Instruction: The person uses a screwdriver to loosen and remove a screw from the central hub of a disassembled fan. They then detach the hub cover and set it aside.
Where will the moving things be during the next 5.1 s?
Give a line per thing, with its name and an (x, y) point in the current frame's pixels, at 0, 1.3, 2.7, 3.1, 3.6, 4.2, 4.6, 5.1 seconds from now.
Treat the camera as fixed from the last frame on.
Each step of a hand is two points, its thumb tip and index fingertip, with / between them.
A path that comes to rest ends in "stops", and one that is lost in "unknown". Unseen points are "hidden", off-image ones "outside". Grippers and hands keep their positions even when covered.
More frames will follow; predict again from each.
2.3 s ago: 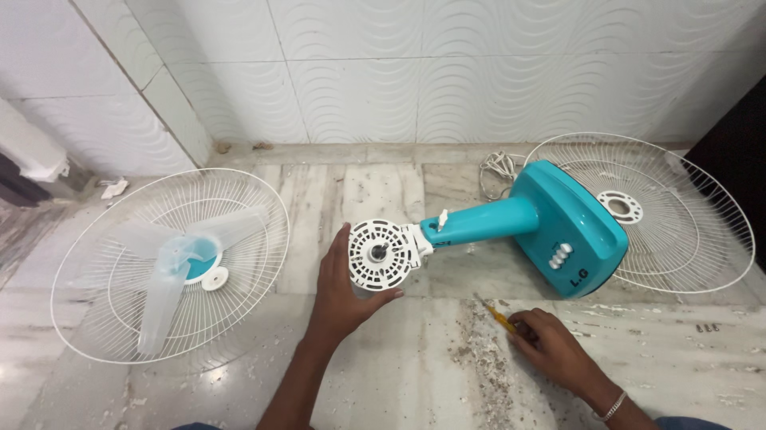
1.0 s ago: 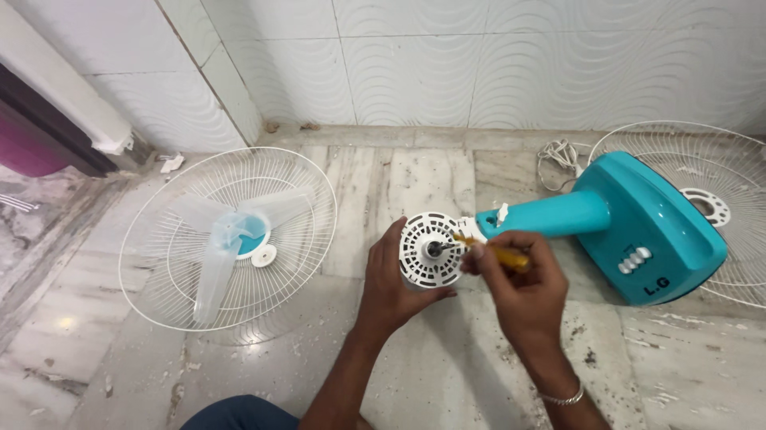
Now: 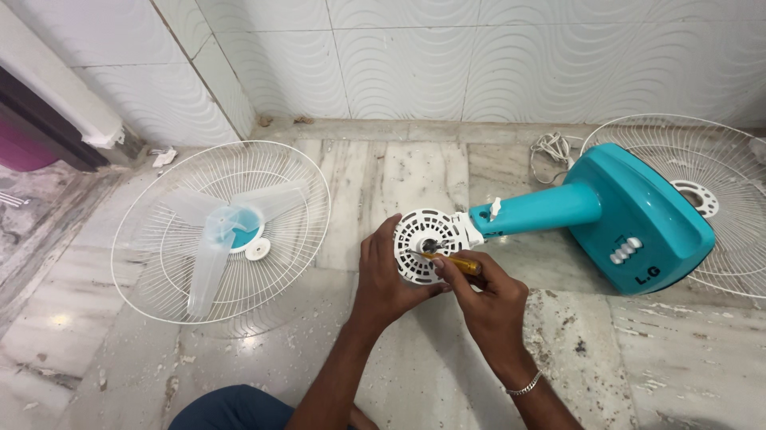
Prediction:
yellow-handled screwdriver: (450, 262) (431, 271) (430, 270) (444, 263) (462, 252) (446, 261) (436, 266) (438, 267)
right hand: (444, 265)/(449, 254) (422, 280)/(432, 263) (445, 281)/(428, 261) (449, 284)/(423, 272) (460, 257)/(463, 247) (439, 269)/(447, 255) (428, 276)/(438, 259) (430, 275)/(441, 260)

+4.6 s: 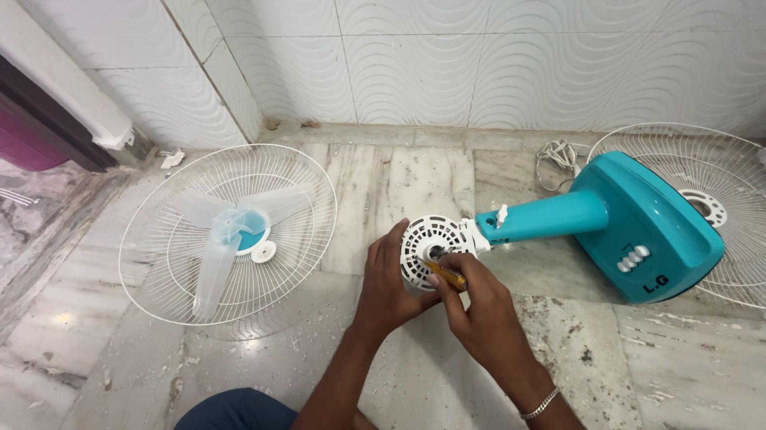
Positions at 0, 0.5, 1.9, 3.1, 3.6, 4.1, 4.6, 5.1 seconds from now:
yellow-handled screwdriver: (443, 272) (444, 273) (434, 265) (465, 265) (446, 274) (437, 272) (433, 257) (435, 256)
right hand: (434, 281)/(445, 265) (436, 280)/(448, 266) (451, 277)/(439, 260) (460, 271)/(465, 259) (439, 279)/(446, 267) (431, 285)/(437, 266) (432, 266)/(431, 254) (427, 253)/(410, 253)

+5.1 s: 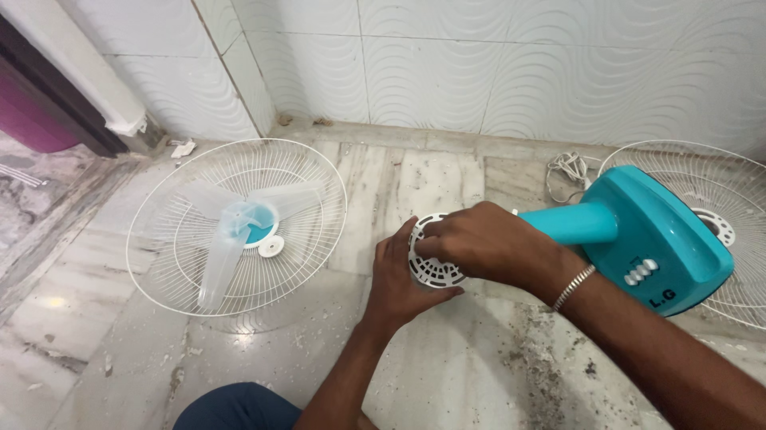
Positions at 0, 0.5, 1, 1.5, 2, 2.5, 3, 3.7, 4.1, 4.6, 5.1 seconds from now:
yellow-handled screwdriver: (454, 255) (457, 253) (476, 267) (464, 271) (460, 272) (455, 269) (464, 271) (479, 272) (467, 270) stops
right hand: (446, 252)/(429, 251) (450, 266)/(451, 252) (464, 267)/(472, 258) (454, 274)/(465, 265) (453, 276)/(463, 264) (443, 276)/(450, 263) (439, 267)/(427, 257) (467, 278)/(477, 264) (461, 274)/(469, 260) stops

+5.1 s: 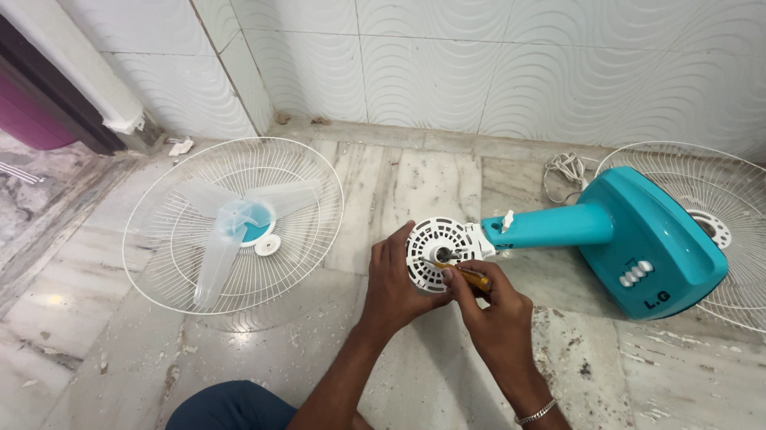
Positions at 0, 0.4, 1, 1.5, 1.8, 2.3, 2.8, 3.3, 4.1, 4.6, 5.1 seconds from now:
yellow-handled screwdriver: (460, 272) (449, 273) (446, 285) (443, 295) (464, 269) (462, 267) (458, 272) stops
right hand: (451, 277)/(461, 265) (439, 278)/(449, 264) (458, 288)/(434, 268) (445, 303)/(431, 285) (455, 276)/(461, 260) (456, 275)/(464, 258) (450, 278)/(459, 264) (454, 278)/(460, 263) (448, 276)/(458, 263) (449, 276)/(465, 268) (442, 276)/(456, 268)

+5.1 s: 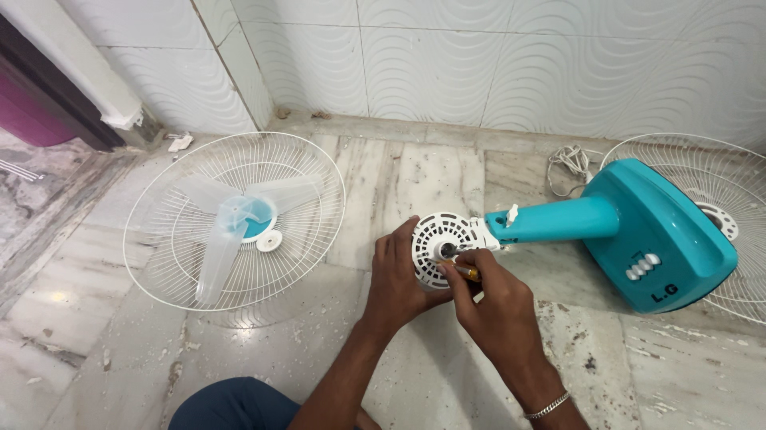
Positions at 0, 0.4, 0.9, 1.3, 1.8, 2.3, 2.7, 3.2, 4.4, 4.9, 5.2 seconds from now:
yellow-handled screwdriver: (460, 269) (459, 267) (459, 267) (454, 262) (442, 263) (473, 254) (470, 262) (463, 262) (460, 269) (452, 270) (447, 272)
right hand: (447, 271)/(461, 263) (448, 269)/(463, 260) (446, 269)/(463, 259) (454, 271)/(459, 257) (463, 282)/(440, 262) (468, 262)/(481, 241) (462, 266)/(474, 254) (456, 271)/(467, 256) (448, 272)/(465, 269) (447, 279)/(456, 263) (458, 284)/(446, 269)

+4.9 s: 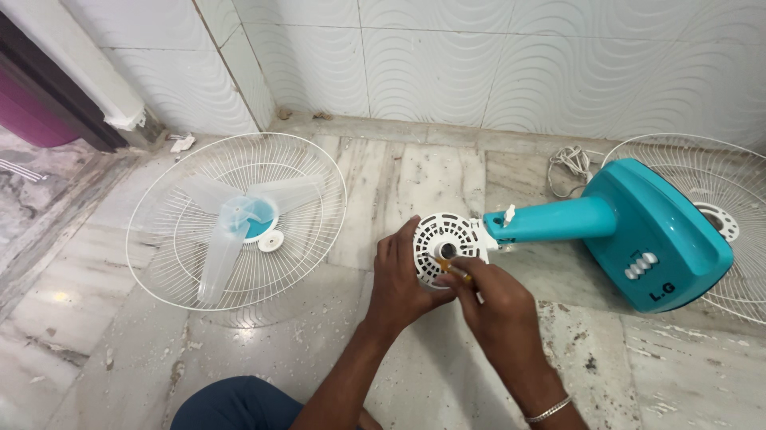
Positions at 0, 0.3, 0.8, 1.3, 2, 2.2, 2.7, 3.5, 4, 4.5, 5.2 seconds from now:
yellow-handled screwdriver: (452, 270) (448, 272) (448, 271) (461, 270) (457, 272) (457, 273) (453, 268) (459, 265) (469, 260) (463, 270) (451, 267)
right hand: (448, 279)/(456, 264) (458, 284)/(447, 269) (470, 298)/(448, 280) (457, 280)/(462, 262) (451, 284)/(458, 264) (450, 283)/(458, 263) (479, 288)/(452, 270) (494, 293)/(456, 268) (466, 274)/(471, 251) (460, 278)/(468, 264) (469, 283)/(457, 262)

